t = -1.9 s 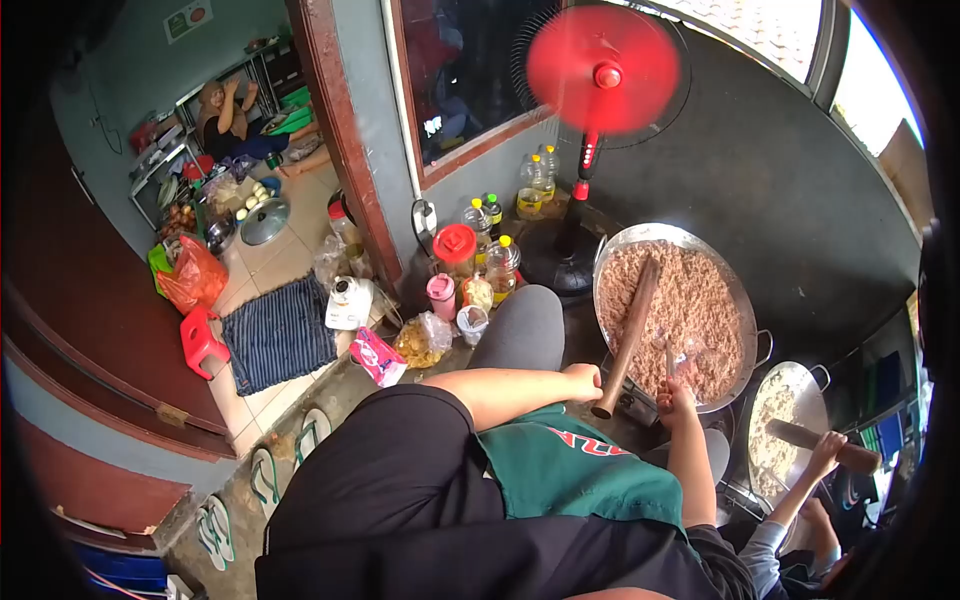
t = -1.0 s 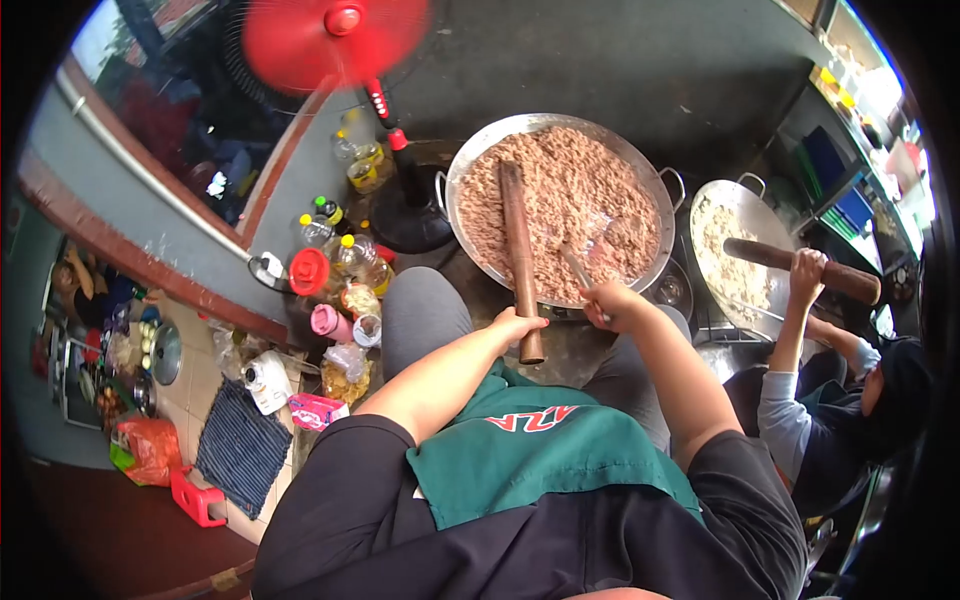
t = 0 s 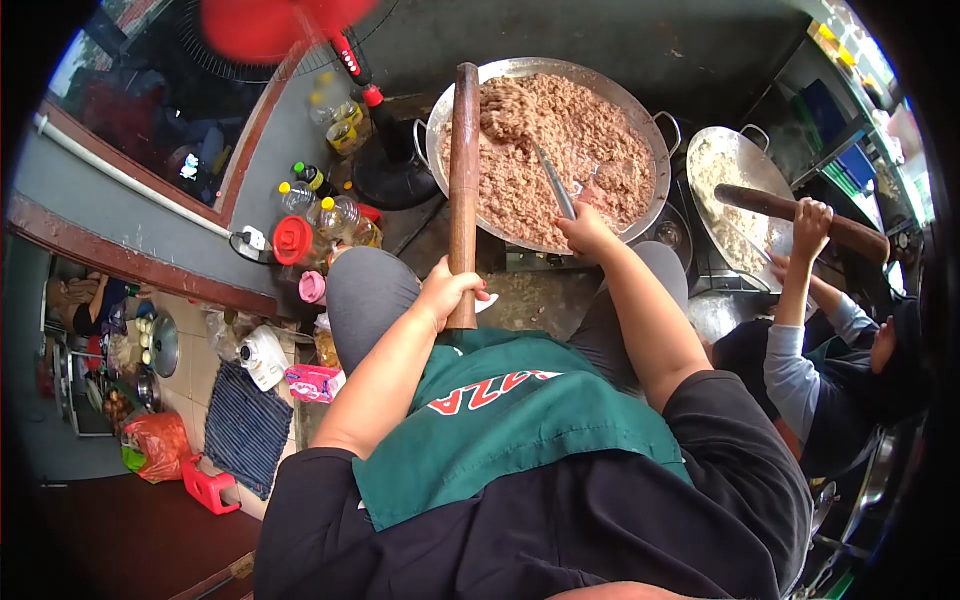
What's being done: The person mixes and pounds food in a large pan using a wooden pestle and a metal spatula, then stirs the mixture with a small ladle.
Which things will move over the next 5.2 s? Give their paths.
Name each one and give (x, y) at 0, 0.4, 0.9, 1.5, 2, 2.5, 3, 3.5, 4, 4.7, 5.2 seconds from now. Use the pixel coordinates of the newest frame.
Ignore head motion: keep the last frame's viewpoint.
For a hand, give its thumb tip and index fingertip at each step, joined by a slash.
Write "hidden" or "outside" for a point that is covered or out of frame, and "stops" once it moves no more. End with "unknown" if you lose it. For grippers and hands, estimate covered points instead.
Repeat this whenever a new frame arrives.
wooden pestle: (463, 192) (462, 203) (457, 215) (462, 218) (469, 219) (486, 225) (494, 229) (488, 227) (461, 221) (458, 220) (452, 212)
long metal spatula: (557, 184) (554, 173) (562, 220) (615, 189) (566, 175) (604, 168) (650, 170) (686, 193) (619, 201) (647, 195) (638, 218)
white tissue: (485, 301) (486, 305) (483, 305) (485, 310) (487, 315) (502, 315) (511, 316) (509, 311) (478, 306) (482, 312) (474, 309)
left hand: (479, 281)/(472, 266) (482, 283)/(474, 270) (477, 282)/(473, 278) (484, 281)/(480, 281) (487, 286)/(481, 286) (501, 285)/(494, 286) (513, 286)/(502, 284) (503, 276)/(498, 278) (448, 266)/(461, 270) (455, 275)/(463, 280) (450, 278)/(454, 272)
right hand: (557, 221)/(562, 218) (587, 237)/(590, 209) (637, 296)/(628, 266) (639, 184)/(649, 196) (563, 192)/(566, 199) (616, 175)/(610, 183) (676, 186)/(658, 186) (721, 234)/(698, 228) (620, 237)/(626, 238) (735, 246)/(727, 226) (662, 223)/(658, 234)

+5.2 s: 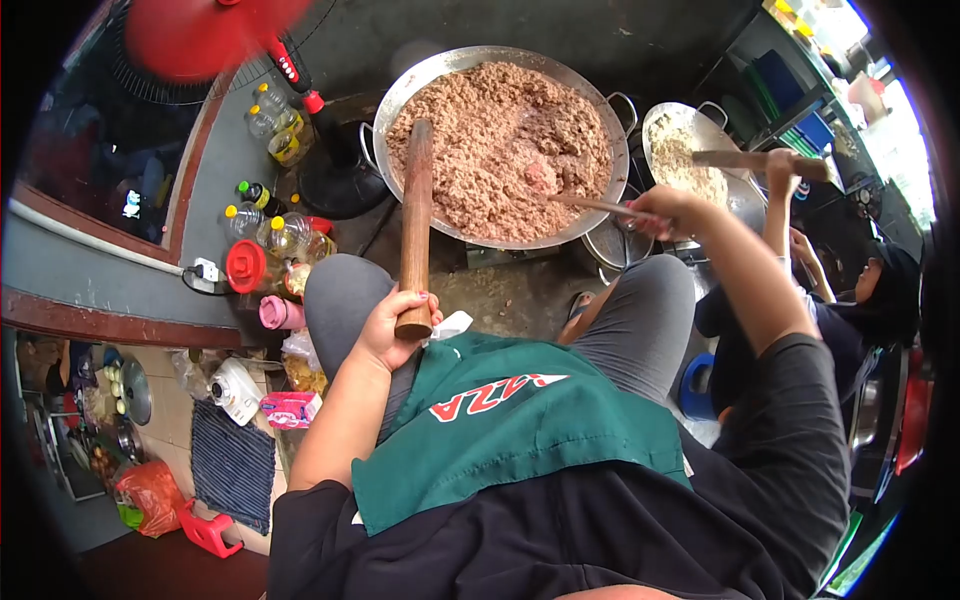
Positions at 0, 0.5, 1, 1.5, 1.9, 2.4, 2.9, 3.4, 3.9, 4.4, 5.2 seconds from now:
wooden pestle: (415, 223) (420, 218) (414, 223) (411, 224) (398, 234) (391, 244) (407, 239) (419, 245) (455, 237) (480, 230) (514, 217)
long metal spatula: (607, 207) (526, 169) (513, 157) (495, 156) (498, 139) (495, 206) (538, 204) (554, 169) (587, 251) (624, 147) (619, 193)
white tissue: (450, 324) (452, 328) (441, 331) (435, 366) (439, 367) (440, 366) (444, 361) (446, 367) (472, 360) (484, 354) (528, 297)
left hand: (421, 295)/(424, 287) (422, 298)/(425, 281) (408, 310)/(419, 285) (399, 334)/(415, 307) (398, 341)/(414, 304) (399, 335)/(416, 333) (403, 326)/(426, 308) (406, 334)/(433, 293) (431, 330)/(458, 295) (445, 320)/(482, 284) (496, 275)/(525, 258)
right hand: (633, 210)/(630, 222) (532, 175)/(530, 180) (511, 171)/(515, 176) (497, 195)/(506, 194) (516, 197)/(526, 186) (540, 286)/(547, 254) (583, 261)/(583, 265) (587, 213)/(591, 206) (654, 320)/(646, 284) (656, 197)/(654, 179) (518, 318)/(525, 294)

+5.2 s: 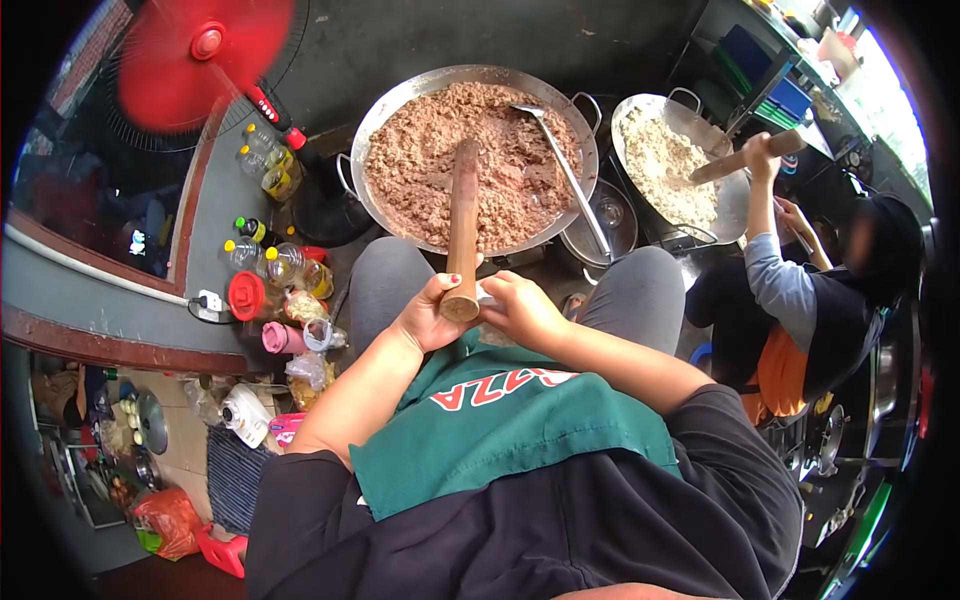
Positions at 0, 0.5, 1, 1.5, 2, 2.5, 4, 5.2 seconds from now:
wooden pestle: (463, 222) (455, 223) (458, 229) (452, 235) (450, 238) (445, 239) (440, 236) (427, 189)
white tissue: (486, 295) (510, 576) hidden hidden hidden hidden (590, 380) hidden
left hand: (451, 278)/(481, 260) (443, 280)/(464, 265) (442, 286)/(463, 270) (440, 286)/(460, 273) (439, 288)/(462, 274) (440, 288)/(465, 277) (428, 291)/(426, 245) (427, 211)/(402, 194)
right hand: (479, 317)/(484, 293) (542, 552)/(484, 566) outside outside outside (785, 577)/(801, 570) (611, 376)/(583, 372) (561, 383)/(549, 378)

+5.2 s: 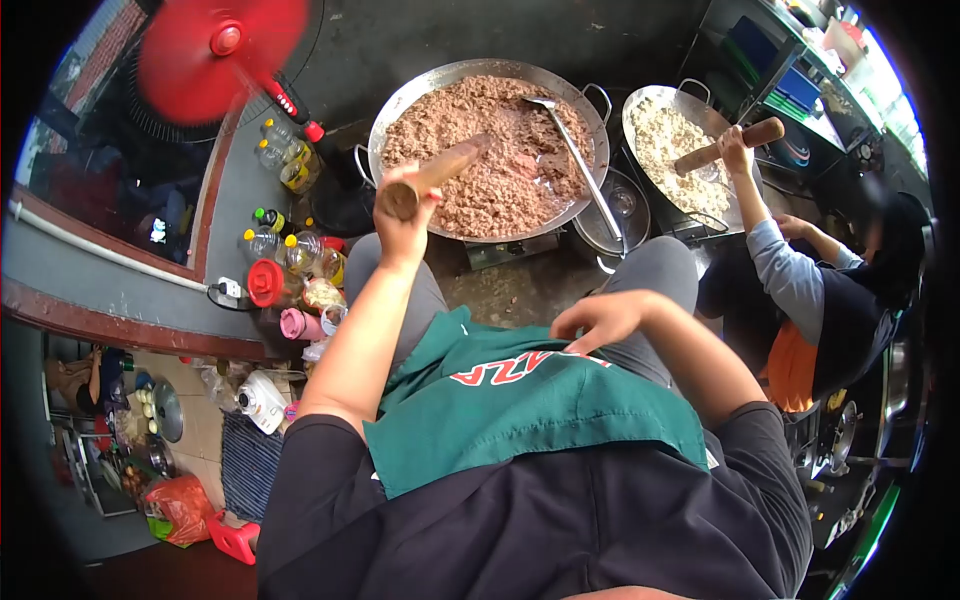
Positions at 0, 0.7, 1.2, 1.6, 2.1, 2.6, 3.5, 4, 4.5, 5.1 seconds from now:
wooden pestle: (439, 169) (463, 83) (486, 75) (495, 103) (499, 109) (503, 112) (500, 107) (510, 109) (509, 101) (478, 81)
left hand: (440, 190)/(416, 174) (449, 33)/(445, 38) (494, 33)/(485, 32) (511, 68)/(497, 66) (510, 73)/(498, 74) (509, 78)/(505, 80) (503, 71)/(498, 71) (519, 79)/(514, 77) (517, 81)/(507, 76) (477, 49)/(469, 52)
right hand: (570, 357)/(558, 353) (589, 256)/(585, 246) (574, 238)/(569, 233) (576, 231)/(571, 226) (574, 227)/(569, 222) (576, 227)/(570, 222) (578, 225)/(573, 220) (579, 213)/(573, 203) (579, 212)/(572, 200) (589, 207)/(579, 197)

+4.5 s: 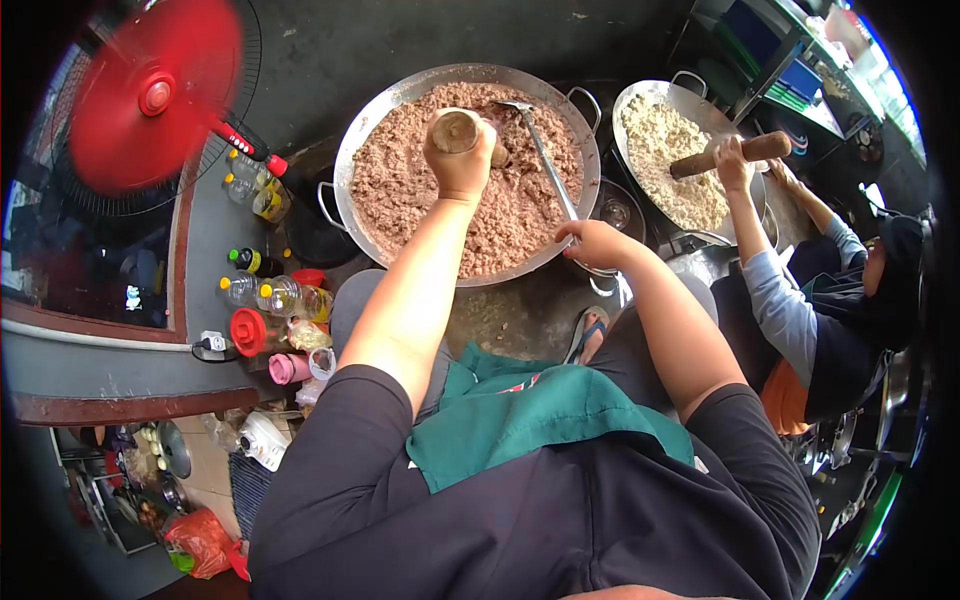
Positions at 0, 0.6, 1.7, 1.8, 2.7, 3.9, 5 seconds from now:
wooden pestle: (478, 145) (438, 127) (354, 147) (377, 165) (344, 131) (348, 116) (383, 110)
left hand: (487, 118)/(474, 114) (432, 83)/(422, 89) (335, 46)/(318, 44) (371, 75)/(349, 76) (309, 78)/(305, 84) (331, 67)/(316, 75) (366, 101)/(349, 96)

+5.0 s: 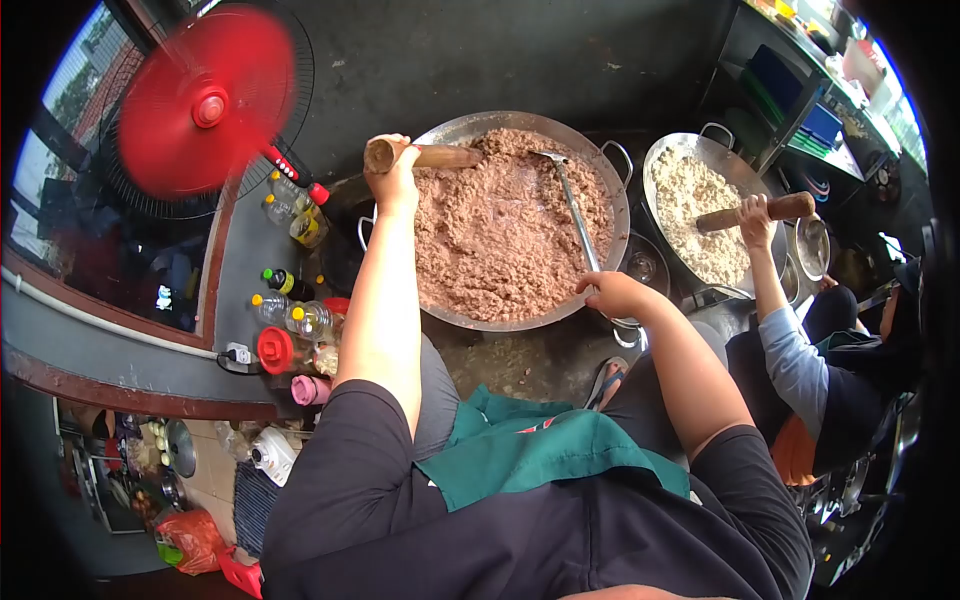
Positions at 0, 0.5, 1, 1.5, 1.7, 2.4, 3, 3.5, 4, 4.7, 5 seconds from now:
wooden pestle: (430, 156) (452, 145) (475, 142) (501, 157) (492, 156) (517, 171) (516, 188) (520, 171) (509, 154) (526, 182) (550, 185)
long metal spatula: (582, 231) (582, 231) (582, 231) (617, 184) (615, 183) (612, 184) (610, 185) (608, 190) stops
left hand: (415, 146)/(399, 140) (455, 133)/(443, 122) (476, 135)/(461, 123) (500, 156)/(489, 142) (487, 154)/(473, 139) (521, 157)/(515, 144) (542, 192)/(538, 182) (536, 166)/(525, 156) (512, 147)/(500, 131) (529, 184)/(521, 169) (559, 166)/(550, 154)
right hand: (592, 303)/(580, 293) (589, 298)/(580, 288) (587, 280)/(576, 276) (643, 215)/(642, 211) (643, 215)/(643, 211) (639, 215)/(637, 213) (635, 215)/(633, 213) (630, 217)/(627, 215) stops

